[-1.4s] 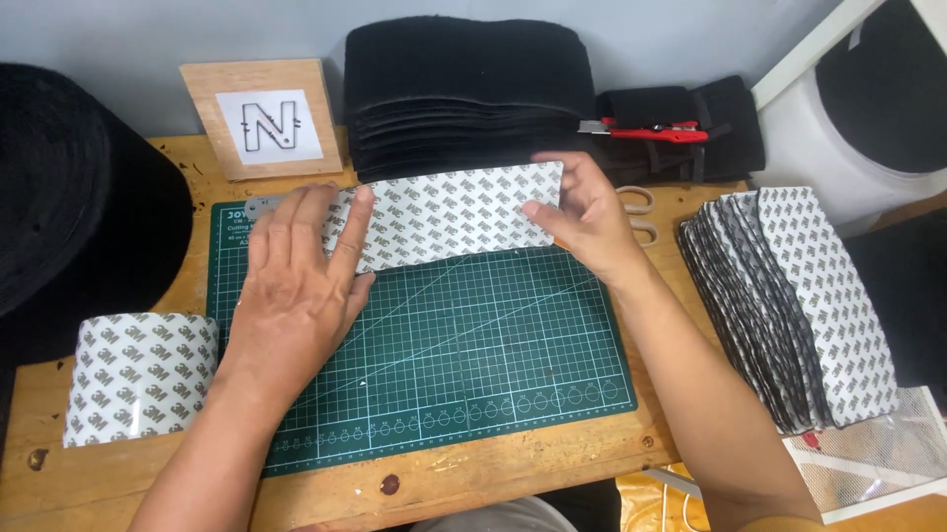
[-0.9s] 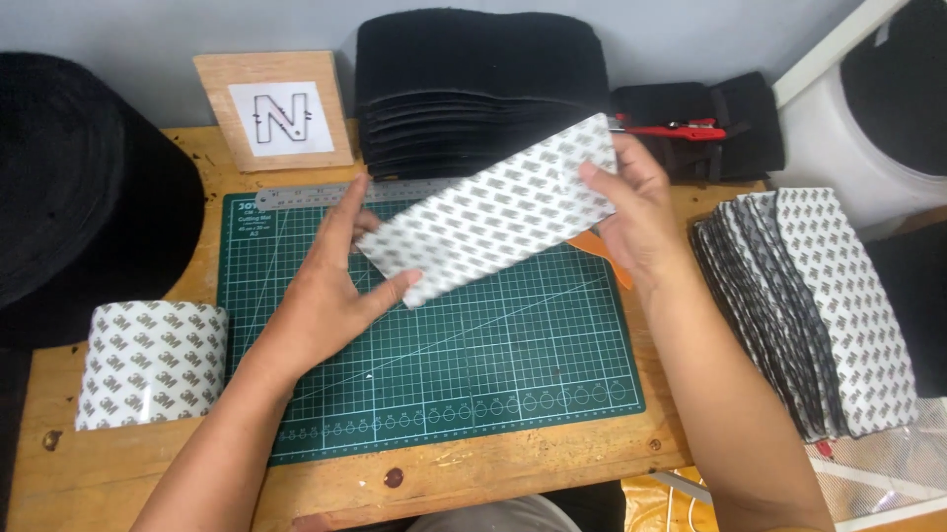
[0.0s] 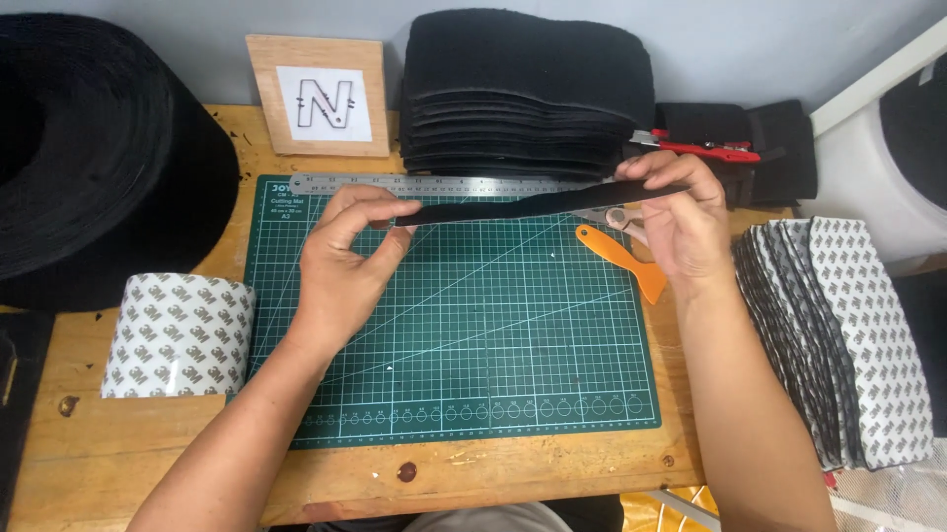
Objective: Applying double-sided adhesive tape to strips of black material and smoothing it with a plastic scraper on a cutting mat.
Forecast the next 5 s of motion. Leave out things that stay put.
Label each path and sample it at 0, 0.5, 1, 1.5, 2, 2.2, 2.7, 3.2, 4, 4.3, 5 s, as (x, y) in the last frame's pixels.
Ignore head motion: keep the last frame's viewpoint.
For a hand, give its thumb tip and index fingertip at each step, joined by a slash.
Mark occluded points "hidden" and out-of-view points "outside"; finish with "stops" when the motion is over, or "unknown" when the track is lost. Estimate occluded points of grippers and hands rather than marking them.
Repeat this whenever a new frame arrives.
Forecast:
black strip with white patterned tape backing: (539, 204) (540, 205) (534, 206) (537, 206) (522, 203) (520, 211) (511, 210) (505, 212) (505, 213) (504, 215) (517, 235)
left hand: (409, 228)/(415, 205) (405, 229)/(413, 205) (402, 227)/(410, 206) (402, 223)/(407, 203) (394, 217)/(376, 177) (383, 216)/(387, 176) (380, 207)/(394, 197) (379, 205)/(387, 199) (379, 202)/(383, 206) (376, 202)/(379, 204) (479, 289)/(449, 268)
right hand: (648, 195)/(655, 188) (648, 194)/(653, 188) (645, 197)/(652, 189) (639, 193)/(644, 189) (644, 183)/(649, 151) (642, 188)/(637, 168) (623, 192)/(606, 185) (619, 194)/(602, 186) (616, 193)/(600, 186) stops

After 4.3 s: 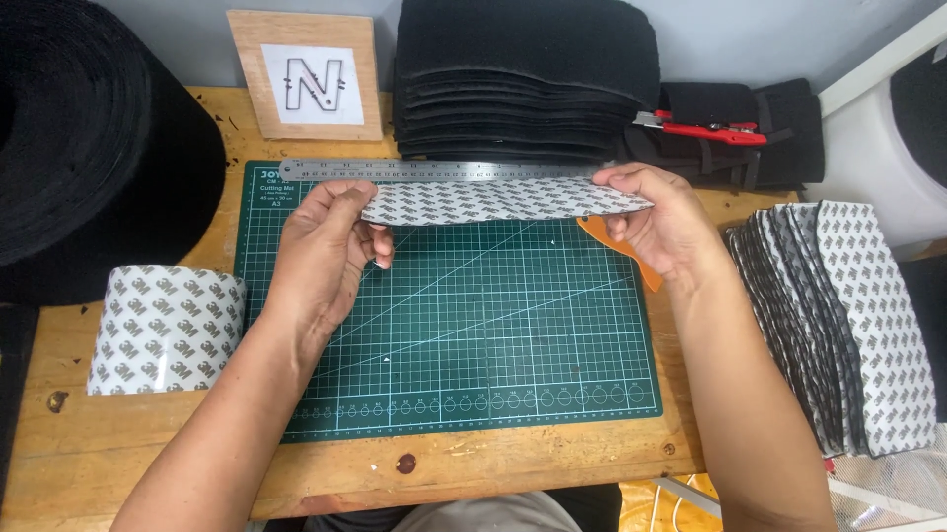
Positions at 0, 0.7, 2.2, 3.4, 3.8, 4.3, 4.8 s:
black strip with white patterned tape backing: (503, 201) (517, 222) (505, 220) (462, 249) stops
orange plastic scraper: (621, 248) (621, 248) (621, 248) (621, 248) (615, 247) (621, 227) (534, 205)
left hand: (369, 188)/(373, 191) (478, 278)/(447, 257) (453, 253)/(450, 257) (440, 288)/(449, 280) (444, 259)/(437, 262) (419, 224)/(397, 254) (414, 246)/(434, 227)
right hand: (618, 179)/(601, 172) (614, 180)/(597, 174) (601, 192)/(585, 186) (610, 222)/(613, 215) (605, 245)/(629, 243) (618, 226)/(622, 222) (532, 237)/(519, 205)

